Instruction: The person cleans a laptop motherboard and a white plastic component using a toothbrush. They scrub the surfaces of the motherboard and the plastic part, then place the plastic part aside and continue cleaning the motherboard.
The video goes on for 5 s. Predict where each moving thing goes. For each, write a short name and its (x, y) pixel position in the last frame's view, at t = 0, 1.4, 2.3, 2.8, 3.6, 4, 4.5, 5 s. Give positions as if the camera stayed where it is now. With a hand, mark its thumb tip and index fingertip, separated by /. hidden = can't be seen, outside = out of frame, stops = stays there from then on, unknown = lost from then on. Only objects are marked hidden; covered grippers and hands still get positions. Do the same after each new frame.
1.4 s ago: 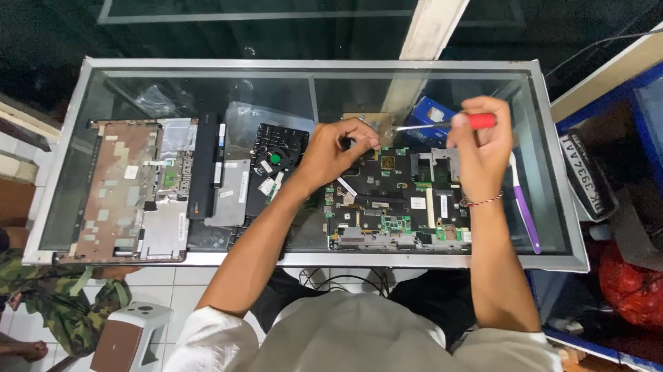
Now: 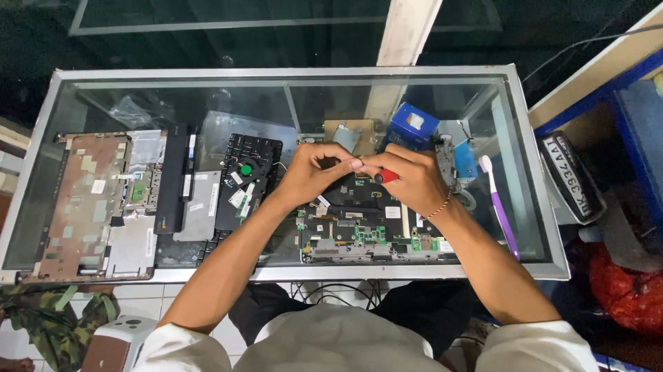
red-handled screwdriver: (384, 175) (482, 189) (489, 192) (490, 193) (454, 168) (404, 162) (413, 166) (406, 175)
laptop heatsink with copper pipe and white plates: (347, 213) (354, 213) (350, 216) (347, 202) (327, 150) (337, 144) (352, 157) (351, 167)
left hand: (363, 167)/(361, 170) (332, 214)/(336, 207) (328, 218)/(335, 210) (326, 204)/(330, 200) (331, 157)/(338, 157) (329, 148)/(339, 145) (338, 157)/(347, 157) (342, 161)/(351, 164)
right hand: (360, 162)/(360, 166) (481, 191)/(479, 179) (482, 188)/(485, 181) (488, 193)/(485, 176) (436, 146)/(433, 150) (382, 144)/(384, 142) (379, 156)/(407, 133) (372, 163)/(376, 131)

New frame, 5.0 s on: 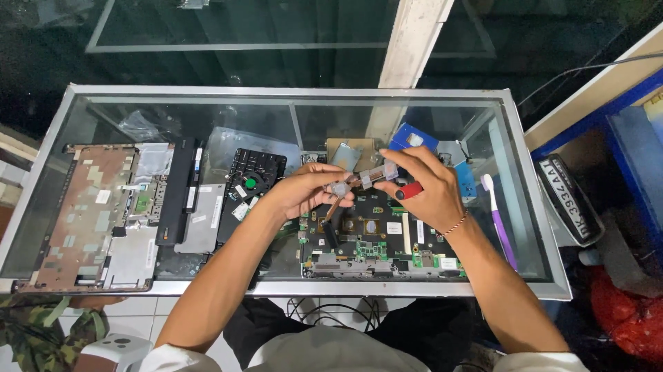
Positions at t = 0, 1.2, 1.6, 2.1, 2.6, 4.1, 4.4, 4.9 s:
red-handled screwdriver: (409, 191) (426, 176) (422, 178) (477, 158) (522, 211) (396, 232) stops
purple and white toothbrush: (498, 220) (498, 220) (498, 220) (498, 220) (498, 220) (360, 210) (359, 207) (365, 209)
laptop heatsink with copper pipe and white plates: (355, 183) (379, 150) (374, 151) (370, 147) (368, 143) (370, 150) stops
left hand: (346, 177)/(354, 181) (343, 163)/(363, 163) (346, 163)/(360, 171) (340, 159)/(353, 169) (343, 157)/(356, 168) (346, 167)/(370, 171) stops
right hand: (376, 179)/(381, 149) (402, 157)/(415, 134) (396, 161)/(410, 137) (462, 129)/(463, 124) (515, 212)/(521, 205) (392, 225)/(390, 224) (394, 219)/(392, 218) (392, 221)/(392, 212)

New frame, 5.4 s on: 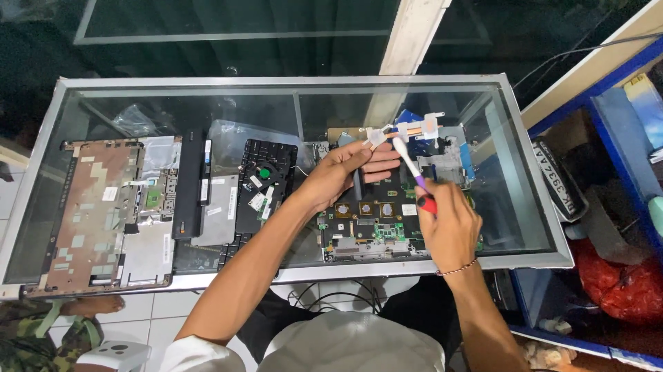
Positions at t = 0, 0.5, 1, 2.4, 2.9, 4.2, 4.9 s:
red-handled screwdriver: (428, 205) (417, 206) (429, 208) (421, 198) (416, 202) (403, 197) (402, 199)
purple and white toothbrush: (418, 178) (409, 179) (422, 181) (420, 170) (414, 173) (398, 168) (397, 170)
left hand: (371, 151)/(391, 144) (370, 151)/(389, 149) (362, 148)/(381, 149) (365, 152)/(379, 146) (365, 150)/(380, 148) (364, 151)/(377, 136) (365, 153)/(378, 140)
right hand: (420, 192)/(424, 187) (409, 196)/(416, 189) (420, 197)/(427, 192) (416, 187)/(419, 187) (410, 191)/(416, 191) (394, 183)/(400, 182) (397, 186)/(401, 187)

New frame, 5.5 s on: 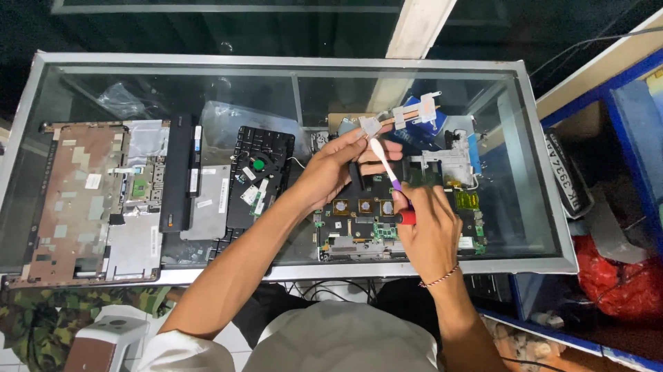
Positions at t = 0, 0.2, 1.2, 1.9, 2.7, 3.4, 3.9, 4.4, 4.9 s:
red-handled screwdriver: (406, 217) (401, 210) (388, 228) (355, 239) (356, 233) (368, 232) (441, 225) (442, 186) (493, 148)
purple and white toothbrush: (395, 181) (389, 181) (368, 200) (341, 210) (344, 206) (354, 205) (428, 187) (427, 159) (474, 120)
laptop heatsink with copper pipe and white plates: (388, 121) (383, 119) (356, 107) (334, 111) (341, 106) (353, 103) (377, 123) (393, 137) (397, 135)
left hand: (367, 141)/(387, 124) (359, 142)/(385, 124) (339, 125)/(360, 121) (325, 124)/(339, 123) (327, 121)/(339, 121) (330, 119)/(348, 115) (359, 144)/(356, 139) (370, 159)/(364, 163) (369, 157)/(368, 159)
right hand: (395, 195)/(400, 192) (391, 196)/(394, 193) (372, 217)/(375, 214) (340, 227)/(343, 227) (344, 223)/(349, 224) (354, 218)/(358, 215) (427, 201)/(432, 199) (428, 177)/(432, 174) (475, 130)/(478, 128)

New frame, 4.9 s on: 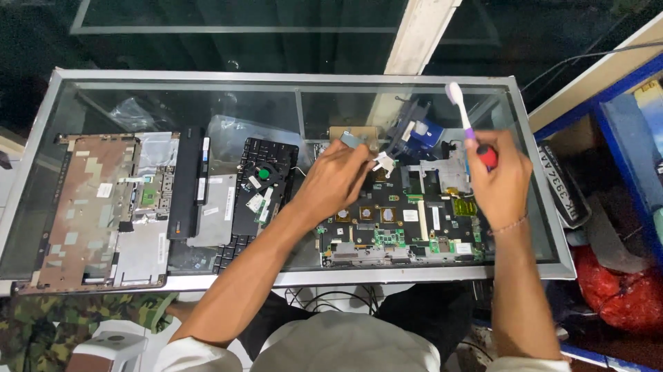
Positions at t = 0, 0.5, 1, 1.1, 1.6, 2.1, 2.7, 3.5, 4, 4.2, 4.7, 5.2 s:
red-handled screwdriver: (487, 157) (466, 129) (480, 149) (485, 150) (485, 153) (479, 155) (474, 159) (468, 159) (474, 156) (468, 164) (463, 173) (460, 170)
purple and white toothbrush: (468, 131) (450, 109) (466, 128) (470, 128) (468, 130) (460, 132) (454, 137) (448, 138) (458, 133) (452, 142) (451, 149) (447, 145)
laptop heatsink with copper pipe and white plates: (396, 145) (371, 120) (383, 131) (386, 132) (394, 145) (392, 148) (393, 150) (394, 157) (399, 159) (394, 166) (258, 131) (238, 191)
left hand: (369, 166)/(368, 168) (345, 132)/(351, 138) (359, 139)/(364, 142) (360, 139)/(365, 144) (365, 141)/(372, 144) (365, 142)/(372, 147) (368, 146)/(374, 151) (370, 148)/(374, 156) (378, 163)/(382, 161) (375, 175)/(377, 172) (255, 161)/(251, 168) (236, 217)/(236, 213)
right hand: (469, 140)/(472, 139) (451, 118)/(455, 114) (445, 135)/(446, 130) (445, 136)/(445, 129) (448, 138)/(443, 143) (440, 150)/(437, 147) (437, 150)/(438, 157) (433, 150)/(445, 173) (439, 142)/(451, 173) (438, 150)/(449, 178) (445, 155)/(443, 158) (440, 155)/(436, 159)

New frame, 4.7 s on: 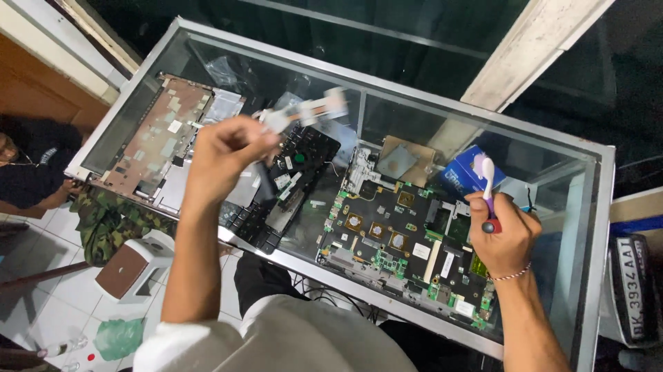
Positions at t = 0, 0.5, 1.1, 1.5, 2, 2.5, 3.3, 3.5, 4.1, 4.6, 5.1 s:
red-handled screwdriver: (491, 226) (490, 222) (490, 218) (489, 215) (493, 210) (495, 208) (544, 207) (605, 249) (550, 302) (588, 344) (498, 324)
purple and white toothbrush: (488, 196) (484, 190) (484, 187) (484, 186) (488, 184) (493, 182) (545, 175) (593, 215) (551, 278) (546, 292) (546, 292)
laptop heatsink with copper pipe and white plates: (293, 114) (268, 162) (280, 167) (281, 168) (279, 170) (285, 171) stops
left hand: (278, 140)/(273, 145) (257, 183)/(258, 181) (279, 187)/(272, 191) (285, 191)/(274, 185) (271, 192)/(260, 185) (361, 257)/(351, 226) (369, 266)/(355, 217) (363, 262)/(354, 221) (363, 262)/(354, 222) (362, 258)/(352, 225) (359, 256)/(348, 223)
right hand: (477, 200)/(477, 203) (473, 198)/(470, 201) (473, 193)/(469, 197) (469, 186)/(472, 206) (477, 182)/(486, 210) (478, 180)/(489, 208) (535, 182)/(547, 180) (577, 223)/(588, 222) (544, 297)/(550, 294) (573, 317)/(577, 319) (479, 302)/(493, 300)

